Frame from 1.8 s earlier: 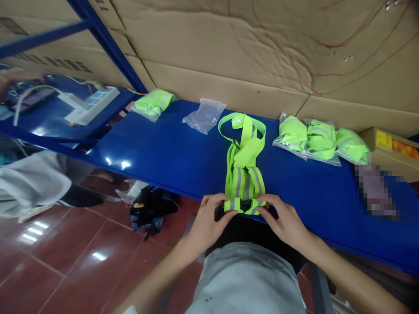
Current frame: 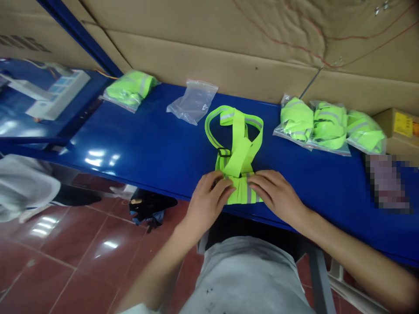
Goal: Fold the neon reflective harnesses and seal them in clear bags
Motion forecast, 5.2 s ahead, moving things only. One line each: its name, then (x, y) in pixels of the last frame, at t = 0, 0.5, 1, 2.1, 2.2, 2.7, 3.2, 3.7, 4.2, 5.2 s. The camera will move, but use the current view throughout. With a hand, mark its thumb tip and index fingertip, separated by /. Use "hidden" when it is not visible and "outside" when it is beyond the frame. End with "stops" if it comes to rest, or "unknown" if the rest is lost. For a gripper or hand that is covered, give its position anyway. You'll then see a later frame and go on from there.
neon yellow reflective harness: (236, 162) (234, 172) (233, 170) (237, 185) (237, 185) (238, 187) (237, 177) (241, 178) (242, 181) (237, 185)
left hand: (232, 191)/(231, 185) (232, 217)/(230, 194) (224, 175)/(213, 168) (234, 222)/(232, 196) (234, 222)/(231, 195) (232, 218)/(232, 195) (234, 192)/(228, 190) (230, 178)/(229, 175) (237, 196)/(231, 178) (237, 208)/(234, 176)
right hand: (252, 189)/(249, 183) (248, 213)/(247, 200) (241, 177)/(242, 174) (250, 218)/(245, 192) (249, 221)/(244, 191) (255, 218)/(247, 192) (252, 186)/(247, 171) (252, 183)/(249, 174) (252, 197)/(252, 181) (246, 201)/(247, 175)

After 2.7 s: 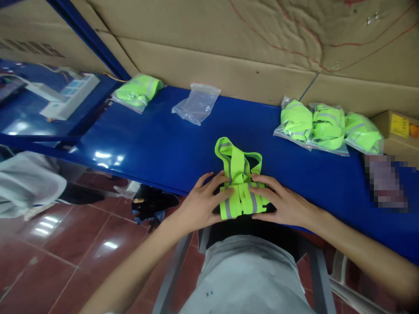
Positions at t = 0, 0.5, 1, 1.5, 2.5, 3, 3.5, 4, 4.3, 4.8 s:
neon yellow reflective harness: (240, 185) (238, 175) (242, 176) (243, 179) (238, 183) (240, 183) (247, 172) (255, 172) (278, 170) (288, 158)
clear zip bag: (197, 103) (197, 103) (197, 103) (197, 103) (197, 103) (197, 103) (197, 103) (197, 103) (197, 103) (211, 104)
left hand: (233, 214)/(233, 192) (236, 188)/(229, 187) (232, 176)/(231, 173) (238, 193)/(232, 176) (239, 204)/(235, 173) (229, 182)/(235, 176) (250, 182)/(242, 165) (264, 187)/(247, 166) (272, 174)/(275, 153) (218, 116)/(210, 96)
right hand: (255, 214)/(248, 189) (252, 183)/(248, 169) (253, 180)/(250, 172) (253, 194)/(252, 179) (247, 197)/(248, 173) (242, 191)/(240, 171) (253, 168)/(246, 161) (259, 171)/(255, 162) (279, 173)/(277, 161) (286, 161)/(290, 151)

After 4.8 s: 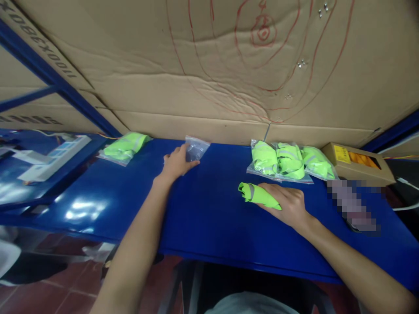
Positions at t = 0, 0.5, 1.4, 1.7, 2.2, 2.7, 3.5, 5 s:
neon yellow reflective harness: (259, 195) (260, 192) (276, 215) (265, 217) (264, 217) (255, 217) (259, 206) (263, 212)
clear zip bag: (191, 152) (210, 168) (231, 199) (233, 205) (230, 211) (229, 208) (233, 201) (257, 212)
left hand: (198, 161)/(190, 145) (232, 189)/(227, 153) (233, 229)/(248, 175) (237, 238)/(255, 185) (239, 240)/(258, 193) (251, 241)/(261, 204) (264, 231)/(259, 204) (273, 224)/(264, 198)
right hand: (258, 199)/(259, 189) (259, 196)/(259, 186) (292, 211)/(274, 202) (282, 218)/(267, 208) (281, 220)/(265, 209) (271, 211)/(261, 206) (254, 211)/(268, 198) (258, 208)/(271, 195)

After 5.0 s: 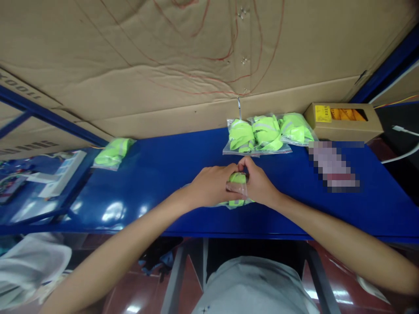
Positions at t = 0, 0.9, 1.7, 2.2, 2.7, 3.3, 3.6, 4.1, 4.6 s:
neon yellow reflective harness: (234, 189) (223, 180) (222, 186) (220, 186) (217, 192) (220, 197) (220, 196) (231, 210) (230, 200)
clear zip bag: (229, 190) (221, 182) (222, 183) (220, 183) (218, 190) (221, 194) (222, 194) (233, 207) (231, 198)
left hand: (245, 198)/(237, 176) (240, 184)/(224, 166) (230, 172)/(236, 165) (232, 165)/(231, 163) (229, 167)/(229, 166) (232, 174)/(233, 171) (232, 174)/(234, 171) (244, 182)/(239, 181) (226, 167)/(231, 170)
right hand: (227, 186)/(241, 172) (234, 174)/(227, 177) (229, 174)/(224, 177) (239, 169)/(232, 160) (247, 186)/(237, 179) (323, 166)/(324, 153) (323, 161)/(326, 150) (261, 201)/(261, 191) (253, 175)/(251, 178)

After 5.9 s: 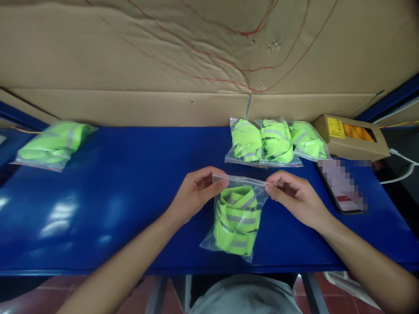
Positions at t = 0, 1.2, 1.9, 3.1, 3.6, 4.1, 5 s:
neon yellow reflective harness: (236, 220) (238, 238) (237, 244) (234, 229) (238, 222) (242, 222) (240, 233)
clear zip bag: (236, 216) (238, 236) (236, 241) (234, 227) (238, 220) (241, 218) (239, 229)
left hand: (230, 180)/(227, 181) (245, 204)/(240, 202) (246, 203)/(245, 202) (223, 193)/(228, 189) (219, 183)/(219, 185) (228, 191)/(229, 182) (240, 197)/(238, 196)
right hand: (265, 186)/(266, 189) (254, 201)/(255, 204) (249, 202)/(250, 204) (260, 191)/(262, 194) (267, 185)/(270, 191) (268, 186)/(270, 190) (257, 196)/(260, 198)

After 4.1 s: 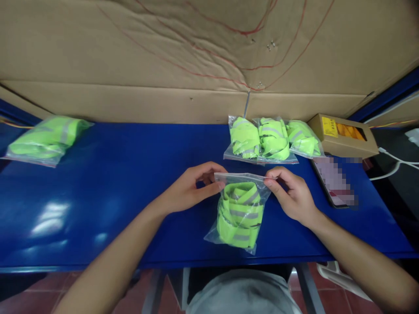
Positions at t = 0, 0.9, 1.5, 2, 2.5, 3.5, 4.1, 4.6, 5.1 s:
neon yellow reflective harness: (240, 215) (238, 225) (237, 232) (233, 227) (230, 235) (248, 199) (245, 180) (227, 168) (205, 146)
clear zip bag: (239, 211) (237, 222) (236, 229) (232, 225) (229, 233) (250, 204) (244, 181) (227, 170) (205, 149)
left hand: (226, 185)/(227, 177) (238, 191)/(236, 191) (238, 197)/(240, 196) (235, 192)/(235, 191) (236, 195)/(238, 195) (237, 212)/(240, 190) (220, 179)/(221, 164) (224, 171)/(215, 155) (204, 138)/(195, 138)
right hand: (265, 180)/(267, 185) (254, 191)/(256, 192) (254, 197)/(254, 198) (253, 192)/(252, 192) (250, 197)/(247, 197) (314, 182)/(285, 186) (256, 189)/(250, 169) (256, 185)/(250, 164) (257, 183)/(247, 174)

